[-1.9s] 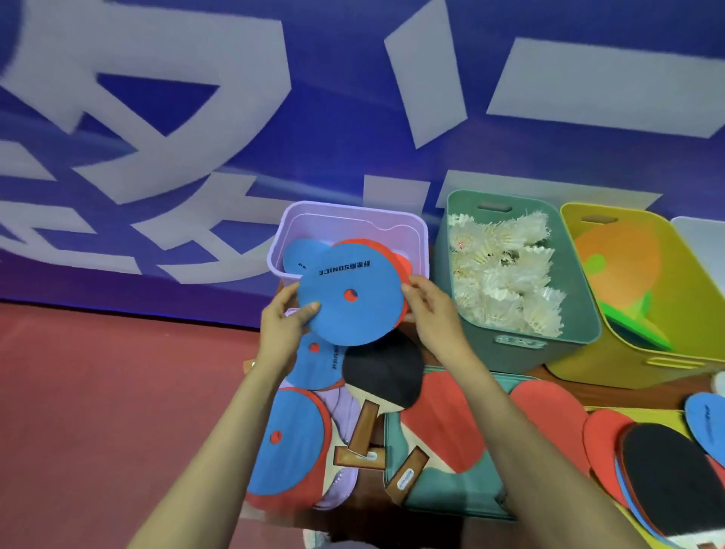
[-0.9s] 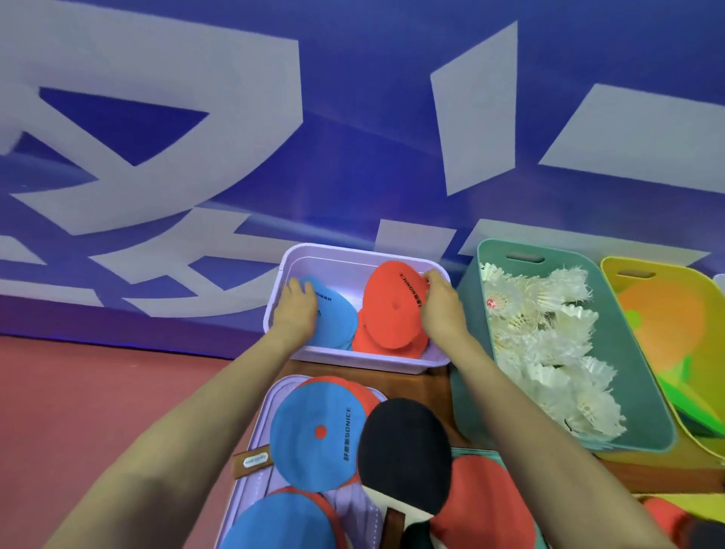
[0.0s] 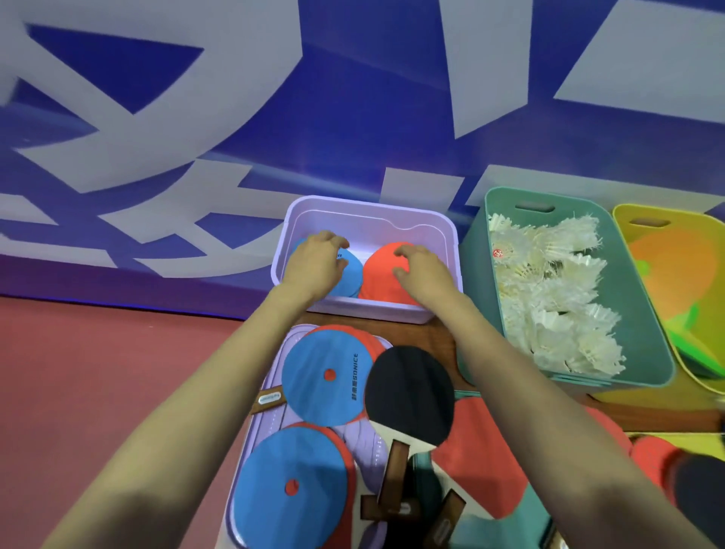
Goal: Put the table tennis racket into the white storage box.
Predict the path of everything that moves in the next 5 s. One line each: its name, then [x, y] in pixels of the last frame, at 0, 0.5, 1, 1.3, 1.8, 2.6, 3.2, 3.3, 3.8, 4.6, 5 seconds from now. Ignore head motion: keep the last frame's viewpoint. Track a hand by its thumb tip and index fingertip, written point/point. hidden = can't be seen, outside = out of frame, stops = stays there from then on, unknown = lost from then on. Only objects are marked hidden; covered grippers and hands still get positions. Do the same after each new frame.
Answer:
blue flat marker disc: [328, 376] [329, 372] [340, 371] [343, 338] [345, 280] [320, 265] [331, 270] [333, 272] [329, 276] stops
red flat marker disc: [368, 341] [368, 341] [356, 323] [389, 305] [413, 264] [400, 257] [393, 264] [396, 264] [399, 273] stops
red flat marker disc: [347, 458] [347, 458] [347, 458] [347, 458] [347, 458] [347, 458] [347, 458] [347, 458] [347, 458] [347, 458] [332, 438]
left hand: [342, 257]/[343, 241] [301, 386]/[288, 354] [309, 371]/[320, 351] [305, 338]/[322, 320] [305, 273]/[300, 260] [300, 243]/[301, 237] [308, 246]/[316, 228] [316, 246]/[325, 229] [332, 258]/[334, 246] [293, 483]/[260, 448] [293, 489]/[250, 433]
right hand: [401, 267]/[399, 252] [375, 400]/[384, 364] [377, 392]/[389, 355] [393, 331]/[398, 306] [457, 263]/[449, 250] [438, 239]/[430, 232] [425, 241]/[416, 241] [427, 241]/[418, 237] [406, 271]/[405, 251] [325, 463]/[333, 425] [330, 467]/[320, 439]

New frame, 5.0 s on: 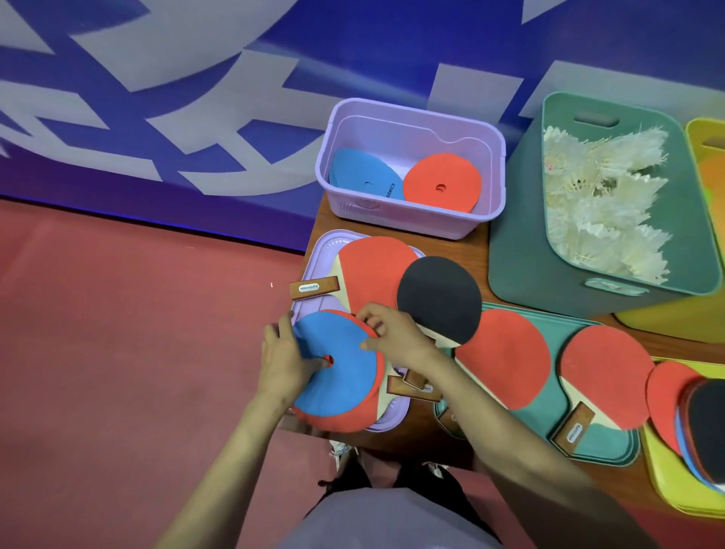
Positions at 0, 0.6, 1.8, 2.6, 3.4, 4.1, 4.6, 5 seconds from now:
blue flat marker disc: [331, 361] [391, 257] [366, 184] [359, 176] stops
red flat marker disc: [365, 328] [441, 219] [445, 163] [449, 170] stops
red table tennis racket: [372, 273] [372, 273] [372, 273] [372, 273] [372, 273] [383, 275] [425, 221] [568, 187]
black and red table tennis racket: [439, 301] [439, 301] [439, 301] [439, 301] [438, 300] [431, 243] [531, 171] outside
left hand: [329, 362]/[292, 315] [351, 250]/[357, 242] [344, 152]/[348, 146] [401, 177]/[405, 164] [361, 317]/[359, 308] [338, 297]/[334, 285] [404, 285]/[381, 267] [551, 257]/[520, 227]
right hand: [363, 345]/[355, 322] [436, 224]/[433, 214] [490, 137]/[478, 134] [453, 181]/[452, 160] [405, 343]/[445, 324] [458, 302]/[465, 276] [546, 255]/[552, 229] outside

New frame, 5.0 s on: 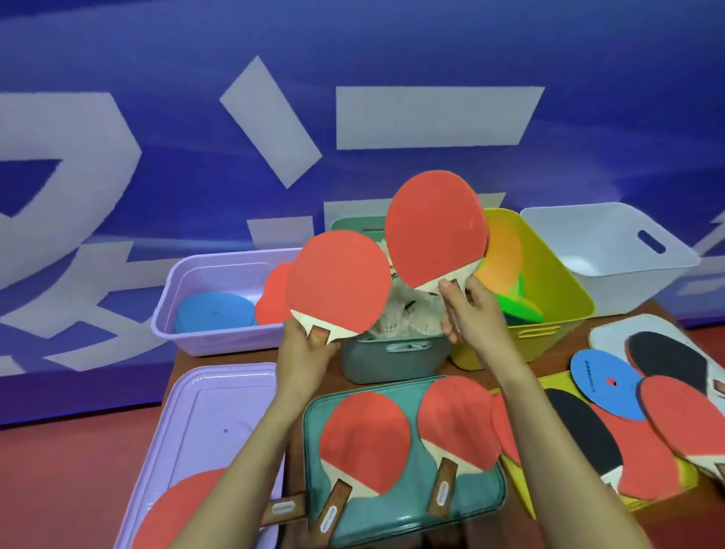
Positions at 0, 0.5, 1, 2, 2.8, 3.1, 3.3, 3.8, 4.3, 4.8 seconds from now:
red table tennis racket: [339, 285] [460, 237] [546, 216] [583, 253] [614, 262] stops
black and red table tennis racket: [436, 232] [557, 224] [626, 213] [668, 255] stops
red table tennis racket: [685, 420] [685, 420] [685, 420] [685, 420] [685, 420] [685, 420] [685, 420] [677, 424] [664, 374] [620, 341]
left hand: [340, 341]/[312, 325] [474, 283]/[436, 280] [548, 254]/[519, 241] [570, 271]/[566, 266] [604, 252]/[595, 237] [660, 301]/[658, 283] [660, 364]/[648, 346] [677, 415]/[639, 393] [664, 369]/[649, 351] [624, 386]/[610, 375]
right hand: [444, 280]/[455, 301] [558, 256]/[561, 270] [642, 233]/[633, 240] [614, 276]/[598, 272] [647, 248]/[634, 237] [713, 289]/[701, 269] [706, 359]/[692, 335] [695, 400]/[698, 397] [689, 351]/[698, 353] [718, 369]/[708, 353]

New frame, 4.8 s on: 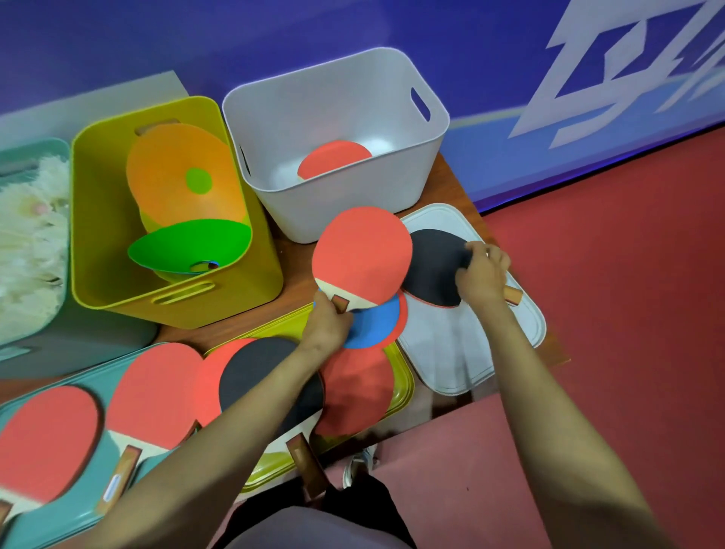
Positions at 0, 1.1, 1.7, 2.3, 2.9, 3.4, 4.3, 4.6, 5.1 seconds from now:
red table tennis racket: [361, 257] [327, 142] [262, 109] [341, 159] [331, 161] [261, 81] [327, 152] [330, 160] [324, 160]
black and red table tennis racket: [437, 267] [430, 175] [380, 66] [344, 77] [339, 109] [349, 64] [335, 179] [365, 157] [365, 157]
left hand: [345, 317]/[336, 305] [319, 226]/[296, 217] [243, 153]/[216, 109] [308, 175]/[301, 139] [290, 169]/[289, 159] [214, 98]/[207, 87] [307, 169]/[305, 172] [304, 179]/[298, 175] [204, 197]/[203, 173]
right hand: [465, 269]/[466, 249] [474, 227]/[465, 181] [417, 113]/[421, 78] [390, 112]/[384, 81] [386, 124]/[372, 102] [400, 103]/[390, 81] [394, 161]/[393, 153] [370, 156]/[368, 145] [264, 198]/[255, 166]

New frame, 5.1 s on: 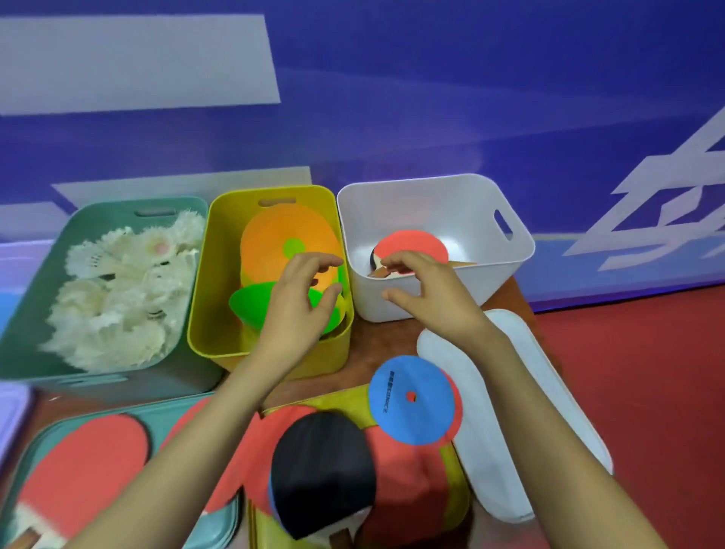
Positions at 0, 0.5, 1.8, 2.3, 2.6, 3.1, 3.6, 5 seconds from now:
red table tennis racket: [210, 449] [210, 449] [188, 448] [200, 400] [260, 330] [387, 210] [419, 227] [412, 241]
black and red table tennis racket: [323, 475] [323, 475] [335, 448] [327, 427] [376, 350] [470, 198] [446, 198] [425, 273]
left hand: [338, 283]/[342, 263] [189, 489]/[204, 460] [148, 523]/[124, 473] [156, 483]/[113, 447] [221, 407]/[183, 368] [364, 251]/[342, 202] [397, 249]/[379, 216] [393, 267]/[376, 234]
right hand: [385, 292]/[382, 263] [324, 481]/[339, 438] [333, 539]/[345, 482] [300, 519]/[322, 467] [358, 437]/[373, 393] [482, 260]/[496, 222] [478, 229]/[476, 200] [455, 254]/[463, 252]

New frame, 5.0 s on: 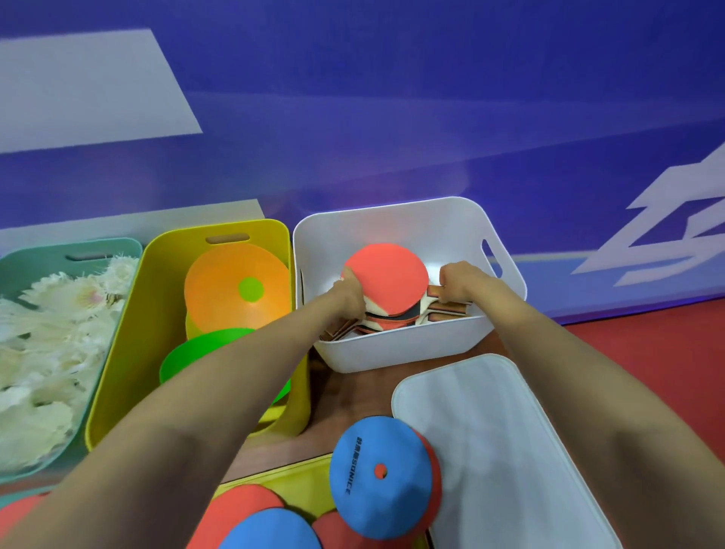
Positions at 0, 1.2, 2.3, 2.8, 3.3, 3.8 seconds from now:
blue flat marker disc: [381, 472] [381, 474] outside outside outside outside
red flat marker disc: [435, 481] [429, 455] [93, 499] outside outside outside
black and red table tennis racket: [402, 314] [439, 294] stops
left hand: [362, 311]/[344, 271] [334, 525]/[315, 477] outside outside outside outside
right hand: [436, 292]/[446, 290] [393, 507]/[429, 463] [70, 486]/[40, 477] outside outside outside

